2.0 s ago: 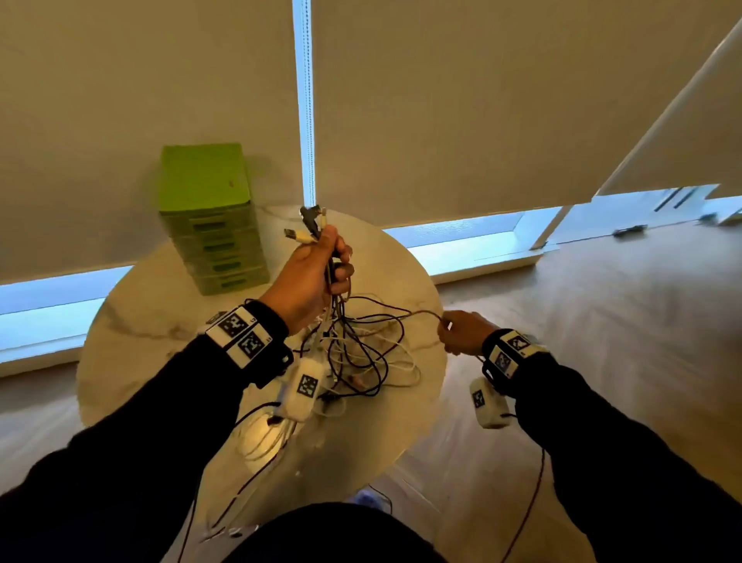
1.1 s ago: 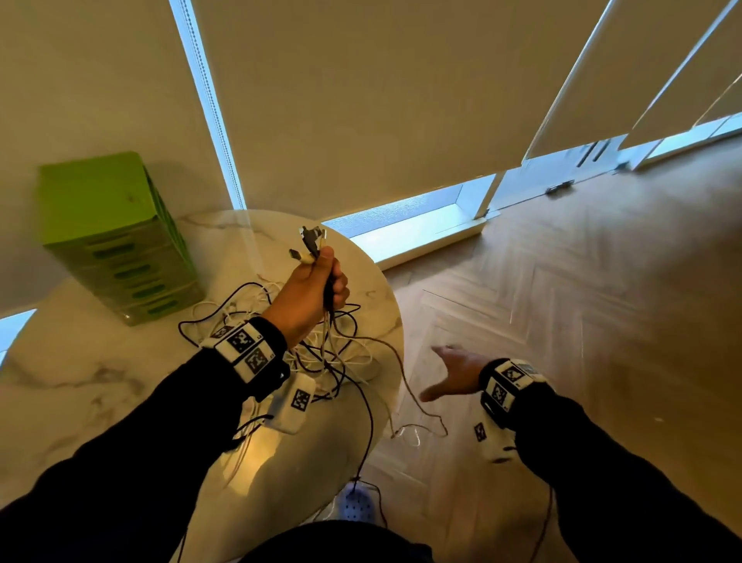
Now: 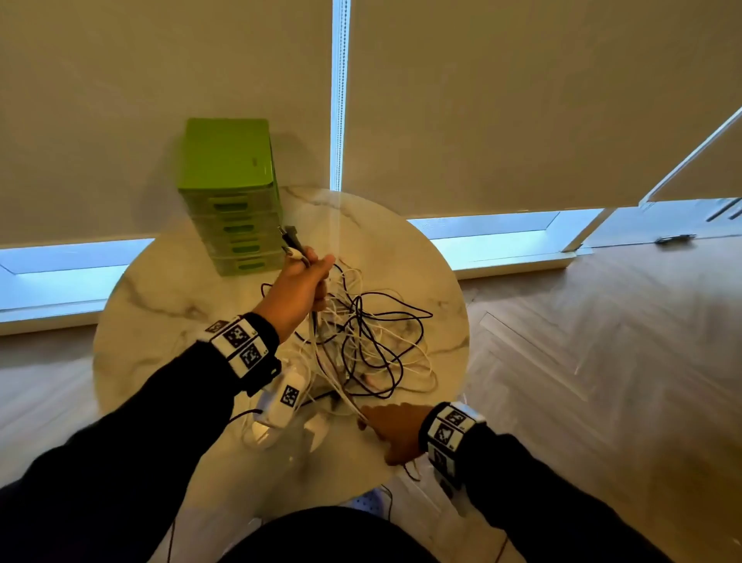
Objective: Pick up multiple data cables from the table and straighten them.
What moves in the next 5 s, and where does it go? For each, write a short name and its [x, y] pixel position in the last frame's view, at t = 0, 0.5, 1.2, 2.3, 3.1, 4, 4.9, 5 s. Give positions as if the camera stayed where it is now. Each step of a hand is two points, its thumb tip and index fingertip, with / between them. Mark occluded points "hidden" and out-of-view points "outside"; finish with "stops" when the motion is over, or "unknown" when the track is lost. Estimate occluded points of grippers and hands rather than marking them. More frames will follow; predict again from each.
bundle of data cables: [315, 319] [308, 339] [322, 364] [328, 331] [294, 321] [259, 307] [329, 307] [357, 321]
pink-tipped data cable: [369, 381] [369, 381] [398, 369] [343, 320] [331, 294] [306, 285] [364, 300] [384, 292]
left hand: [327, 259]/[312, 265] [315, 286]/[302, 298] [336, 312]/[325, 323] [310, 272]/[334, 290] [289, 255]/[312, 291] [248, 225]/[269, 241] [337, 236]/[353, 254] [378, 248]/[392, 268]
right hand: [389, 456]/[367, 426] [397, 383]/[378, 360] [414, 389]/[404, 382] [358, 329]/[366, 349] [345, 289]/[354, 310] [368, 288]/[377, 305] [383, 321]/[382, 311] [380, 326]/[380, 308]

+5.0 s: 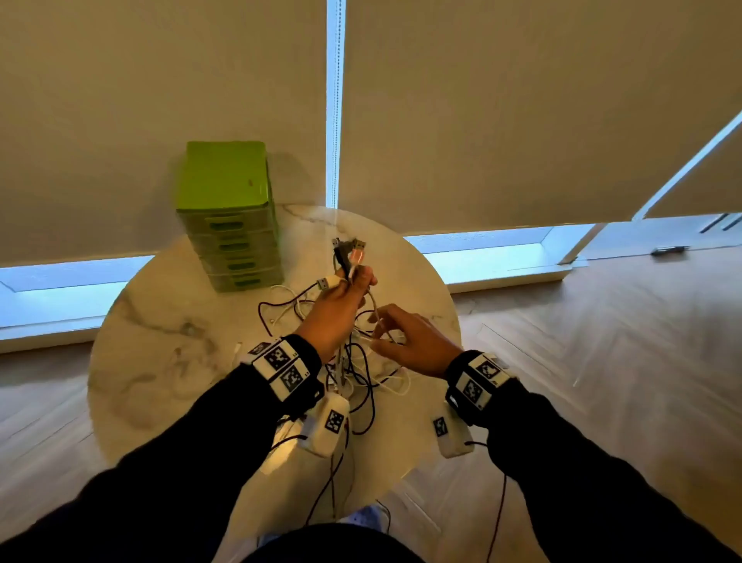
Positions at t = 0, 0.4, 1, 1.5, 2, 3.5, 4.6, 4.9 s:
bundle of data cables: [347, 337] [385, 327] [387, 333] [379, 338] [361, 333] [271, 330] [269, 341] [281, 346]
pink-tipped data cable: [373, 308] [472, 323] [409, 327] hidden hidden hidden hidden hidden
white USB cable: hidden hidden hidden hidden hidden [331, 300] [308, 279] [319, 251]
left hand: [366, 265]/[380, 284] [401, 261]/[417, 286] [392, 263]/[405, 293] [381, 268]/[387, 299] [361, 281]/[352, 304] [278, 275]/[265, 283] [275, 296]/[265, 306] [288, 309]/[276, 308]
right hand: [370, 341]/[371, 324] [484, 350]/[477, 357] [416, 340]/[413, 347] [412, 401]/[422, 348] [384, 369]/[406, 379] [341, 300]/[340, 287] [320, 269]/[320, 272] [327, 236]/[322, 232]

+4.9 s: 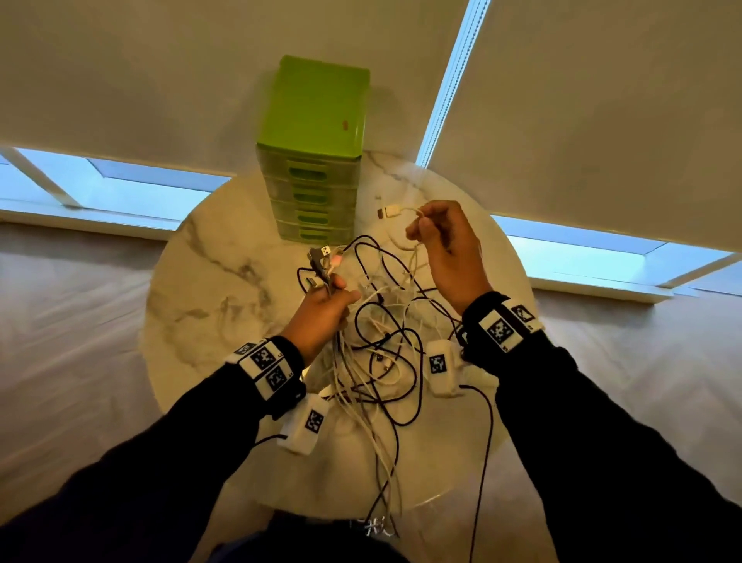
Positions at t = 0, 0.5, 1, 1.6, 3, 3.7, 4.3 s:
bundle of data cables: [339, 334] [336, 360] [347, 385] [331, 375] [301, 346] [238, 288] [316, 346]
white USB cable: [412, 238] [409, 278] [361, 338] [347, 308] [357, 268] [335, 301] [346, 296]
left hand: [355, 292]/[342, 290] [354, 306]/[339, 307] [358, 304]/[389, 316] [335, 298]/[342, 295] [309, 262]/[335, 252] [185, 182]/[214, 223] [330, 260]/[346, 264]
right hand: [426, 222]/[421, 216] [418, 279]/[417, 275] [361, 344]/[365, 338] [362, 321]/[350, 309] [374, 280]/[379, 313] [407, 324]/[408, 337] [349, 302]/[352, 329]

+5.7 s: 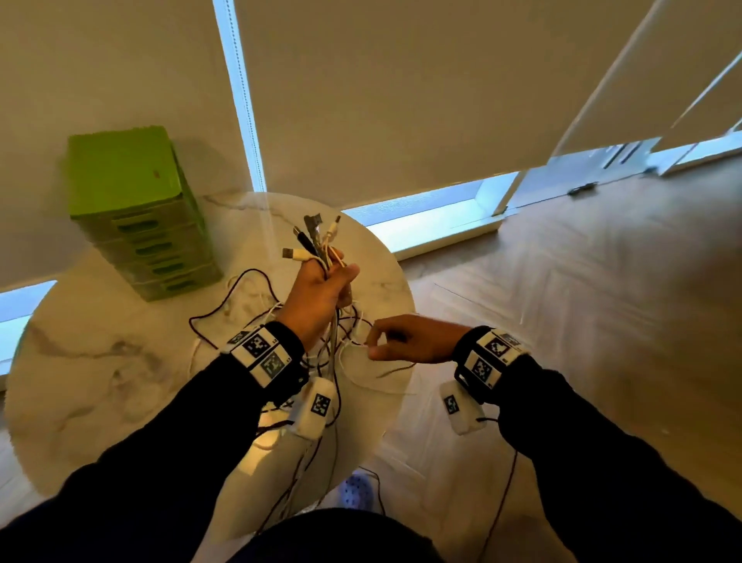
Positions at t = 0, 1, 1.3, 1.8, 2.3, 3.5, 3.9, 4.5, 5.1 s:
bundle of data cables: [336, 316] [397, 328] [393, 324] [367, 323] [365, 333] [252, 345] [250, 353] [244, 356] [232, 375]
left hand: [350, 269]/[340, 271] [401, 266]/[408, 287] [396, 262]/[407, 287] [370, 261]/[379, 277] [386, 270]/[374, 280] [238, 266]/[231, 291] [231, 283]/[225, 309] [221, 288]/[219, 313] [213, 308]/[215, 337]
right hand: [366, 349]/[372, 353] [398, 348]/[396, 350] [397, 330]/[393, 336] [456, 326]/[454, 337] [376, 390]/[370, 320] [329, 356]/[343, 376] [340, 349]/[338, 336] [301, 361]/[307, 361] [295, 345]/[303, 343]

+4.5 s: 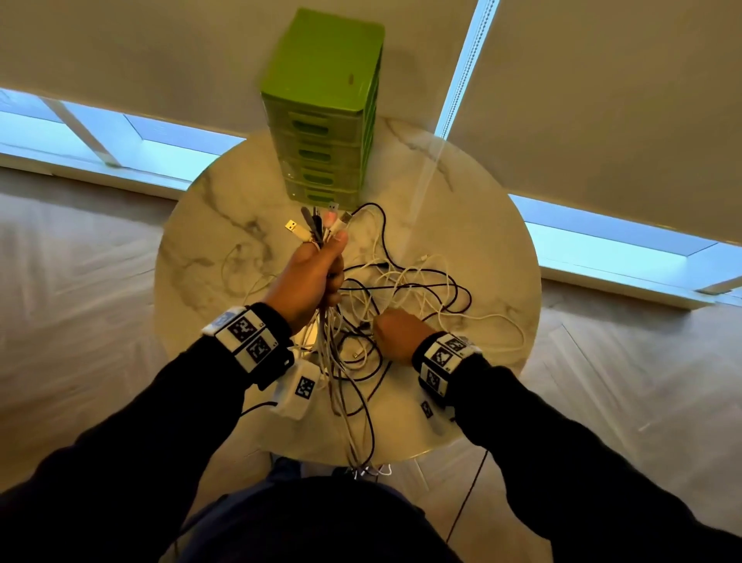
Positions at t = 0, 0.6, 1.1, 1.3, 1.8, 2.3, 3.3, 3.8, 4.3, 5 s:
bundle of data cables: [326, 313] [307, 323] [304, 337] [301, 345] [311, 343] [311, 334] [303, 289] [302, 291] [210, 234] [211, 240]
thick white USB cable: [394, 296] [394, 296] [394, 296] [388, 298] [401, 265] [413, 271] [369, 231] [336, 264] [324, 268] [348, 244]
left hand: [341, 234]/[326, 259] [325, 249]/[311, 280] [330, 266]/[313, 297] [330, 274]/[311, 304] [342, 276]/[321, 304] [334, 265]/[319, 288] [315, 220]/[304, 223] [289, 205]/[307, 247] [147, 126]/[174, 166] [178, 143]/[232, 177]
right hand: [378, 335]/[383, 338] [382, 315]/[390, 317] [366, 315]/[390, 314] [368, 316]/[391, 311] [402, 259]/[403, 263] [401, 220]/[391, 249] [353, 240]/[351, 262] [318, 270]/[314, 296] [370, 290]/[368, 305] [367, 258]/[372, 286]

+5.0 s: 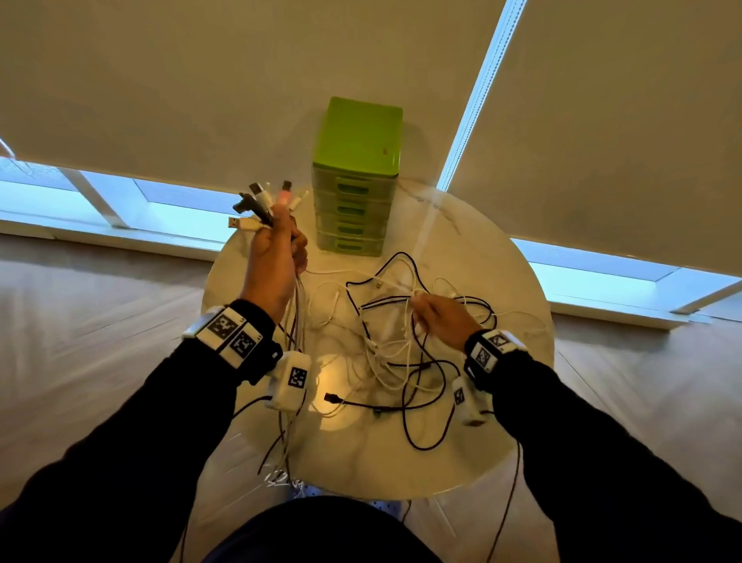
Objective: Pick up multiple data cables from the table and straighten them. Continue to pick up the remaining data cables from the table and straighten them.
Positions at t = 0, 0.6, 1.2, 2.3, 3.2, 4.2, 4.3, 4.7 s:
bundle of data cables: [296, 284] [350, 315] [337, 320] [283, 284] [336, 295] [352, 309] [357, 314] [366, 320]
thick white USB cable: [388, 284] [365, 284] [352, 267] [366, 273] [384, 292] [407, 319] [414, 319] [398, 324]
left hand: [277, 206]/[312, 231] [345, 241]/[375, 251] [322, 242]/[344, 280] [254, 197]/[277, 229] [345, 220]/[355, 250] [367, 242]/[374, 256] [376, 255]/[386, 258] [397, 275]/[399, 278]
right hand: [412, 295]/[417, 320] [363, 293]/[360, 312] [372, 277]/[372, 295] [401, 290]/[410, 307] [397, 314]/[408, 326] [416, 273]/[406, 268] [413, 274]/[406, 270] [390, 288]/[395, 306]

